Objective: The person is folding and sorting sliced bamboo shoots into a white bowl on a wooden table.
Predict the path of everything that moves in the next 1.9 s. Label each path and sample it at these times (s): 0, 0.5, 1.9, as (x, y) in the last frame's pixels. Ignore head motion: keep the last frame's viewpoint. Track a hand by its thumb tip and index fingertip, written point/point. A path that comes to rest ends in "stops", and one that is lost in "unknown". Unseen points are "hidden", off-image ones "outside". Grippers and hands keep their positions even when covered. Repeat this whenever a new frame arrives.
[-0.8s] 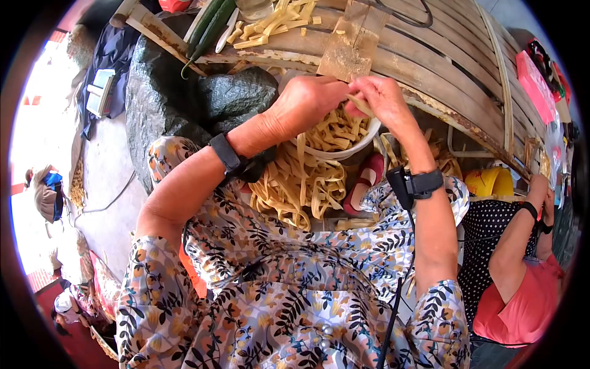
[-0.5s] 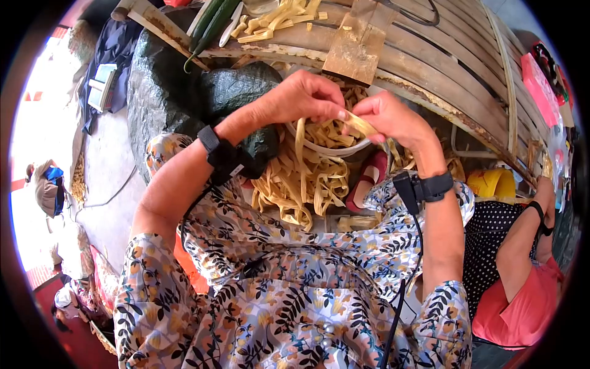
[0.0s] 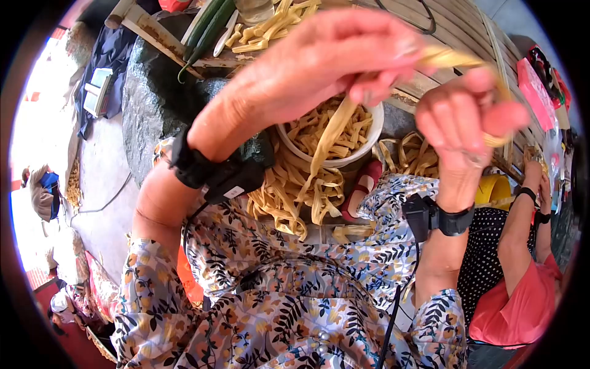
long pale yellow bamboo shoot strip: (433, 57) (353, 71) (352, 87)
left hand: (414, 43)/(424, 71) (345, 61)/(363, 77) (346, 76)/(353, 91)
right hand: (531, 121)/(468, 76) (413, 111)/(362, 99) (369, 78)/(365, 71)

